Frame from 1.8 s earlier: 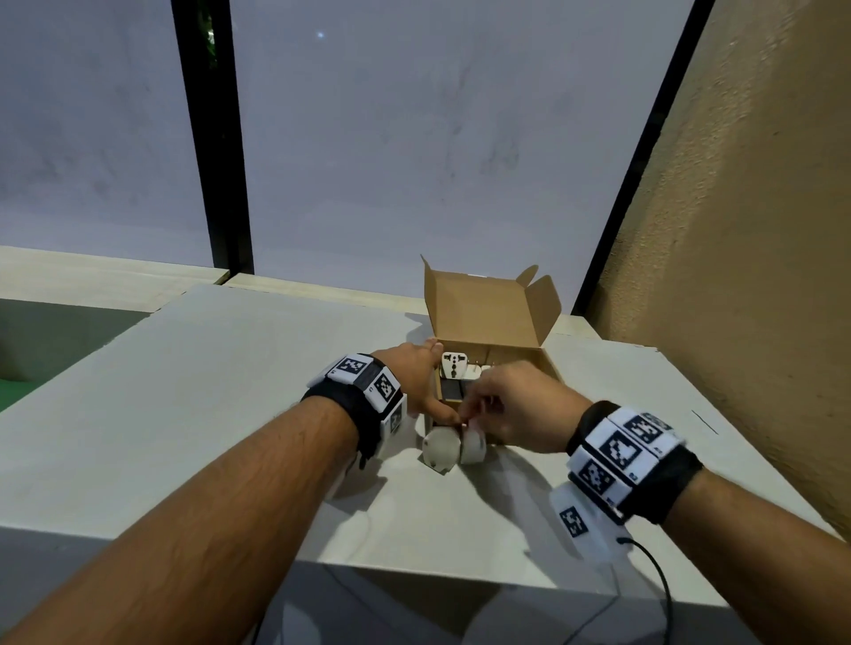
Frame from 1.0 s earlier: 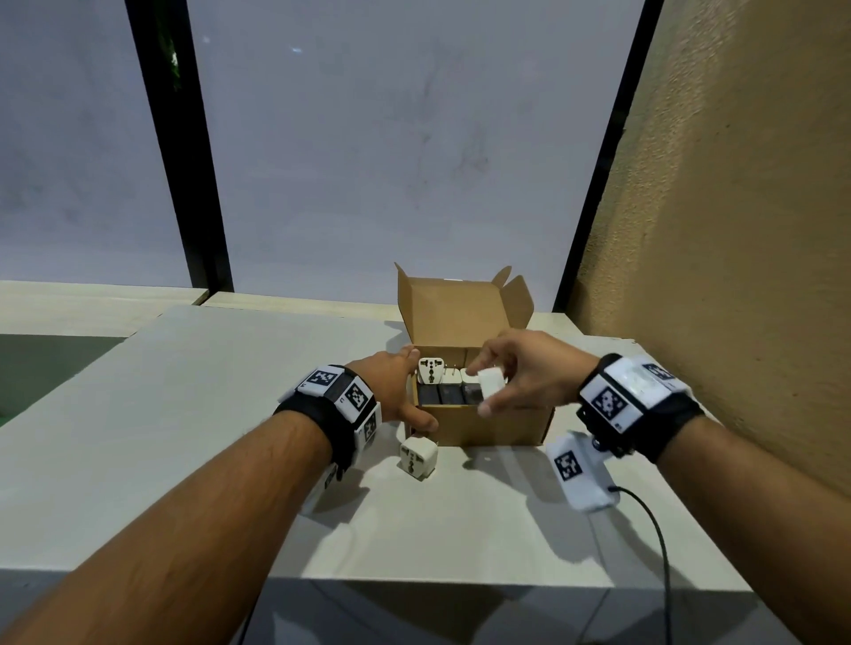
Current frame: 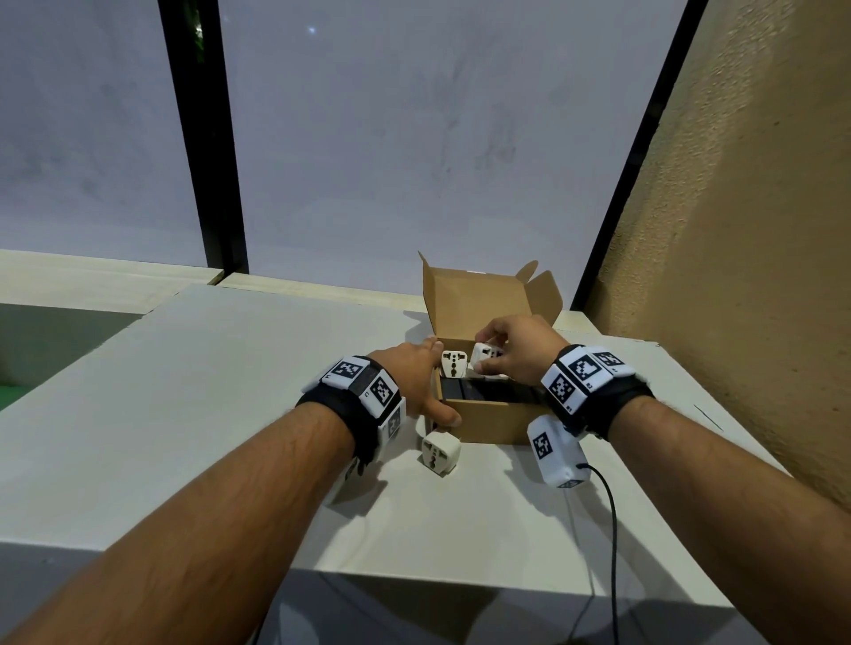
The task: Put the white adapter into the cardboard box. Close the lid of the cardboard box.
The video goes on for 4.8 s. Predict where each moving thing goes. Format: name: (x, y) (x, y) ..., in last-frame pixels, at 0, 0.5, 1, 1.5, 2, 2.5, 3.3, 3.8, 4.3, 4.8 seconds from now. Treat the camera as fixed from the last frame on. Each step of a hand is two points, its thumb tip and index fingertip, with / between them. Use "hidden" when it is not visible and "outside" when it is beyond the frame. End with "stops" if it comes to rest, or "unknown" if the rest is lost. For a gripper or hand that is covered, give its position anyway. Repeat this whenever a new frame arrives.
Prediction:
white plug adapter: (440, 452) (440, 452) (440, 452) (439, 456) (507, 462) (536, 363) (506, 369) stops
left hand: (458, 422)/(441, 347) (457, 423)/(439, 348) (458, 423)/(441, 348) (455, 424)/(447, 349) (456, 422)/(444, 345) (457, 421)/(441, 345) (458, 422)/(444, 345) (459, 421)/(446, 345) (466, 369)/(441, 339) (419, 264)/(431, 286)
right hand: (474, 369)/(480, 340) (475, 371)/(474, 355) (481, 364)/(480, 353) (453, 485)/(419, 441) (522, 472)/(494, 453) (553, 378)/(537, 351) (516, 369)/(504, 354) (513, 368)/(501, 352) (565, 320)/(554, 307) (557, 339)/(572, 289)

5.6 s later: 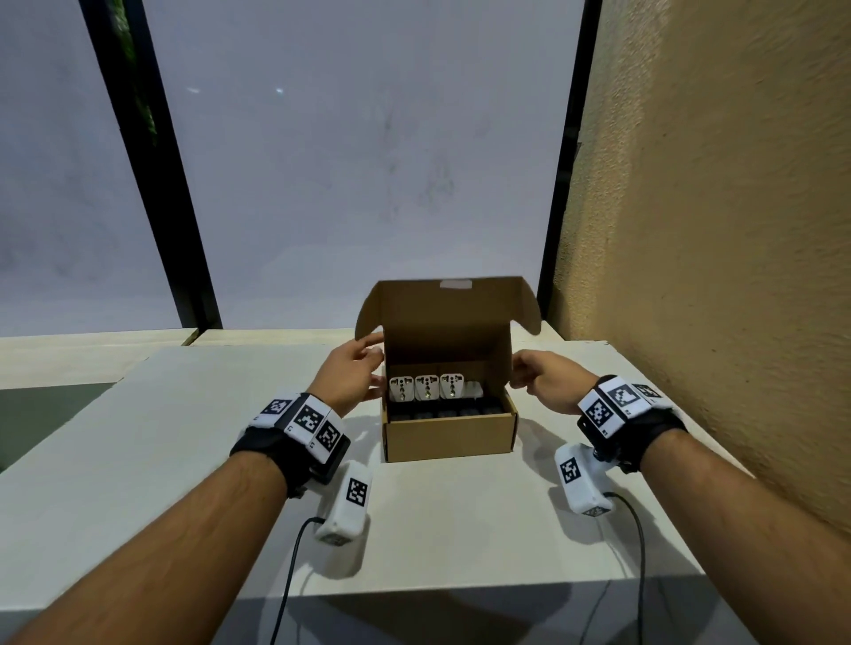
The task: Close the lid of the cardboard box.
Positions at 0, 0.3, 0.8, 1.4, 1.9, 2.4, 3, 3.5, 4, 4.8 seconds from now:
cardboard storage box: (447, 395) (448, 399) (449, 415) (450, 419) stops
left hand: (376, 349)/(394, 339) (353, 339)/(374, 340) (381, 371)/(399, 398) (400, 396)/(390, 417) (402, 401)/(389, 427) (407, 413)/(389, 442) (399, 437)/(367, 424) (402, 450)/(371, 412) (402, 458)/(389, 453) (399, 472)/(403, 400)
right hand: (544, 384)/(505, 373) (555, 363)/(514, 342) (548, 385)/(506, 394) (539, 397)/(502, 400) (521, 405)/(504, 404) (521, 411)/(503, 415) (510, 426)/(512, 416) (510, 432)/(515, 419) (511, 450)/(515, 423) (518, 462)/(497, 401)

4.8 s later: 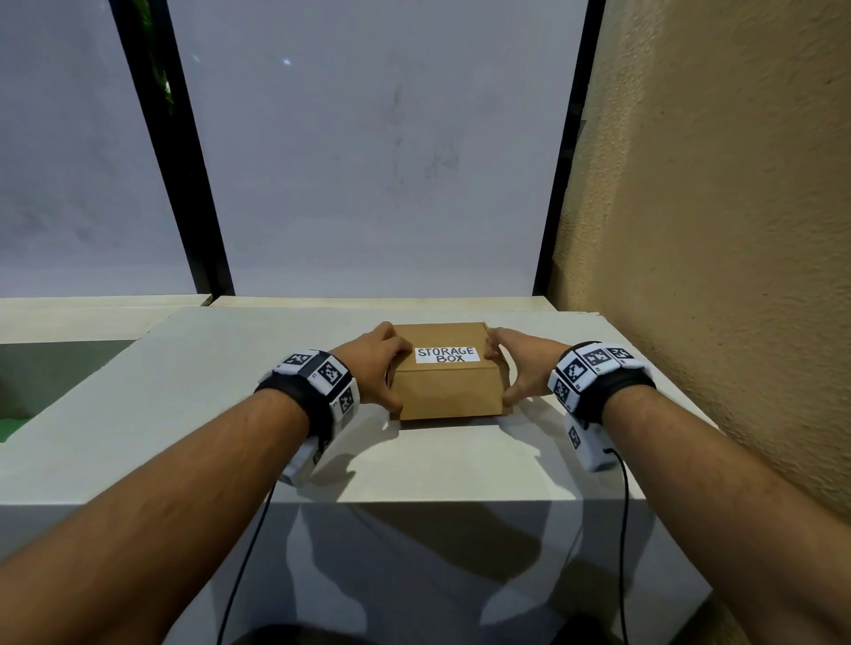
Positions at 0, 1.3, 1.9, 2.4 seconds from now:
right hand: (507, 407)/(490, 355) (500, 409)/(480, 339) (497, 407)/(481, 345) (503, 410)/(487, 344)

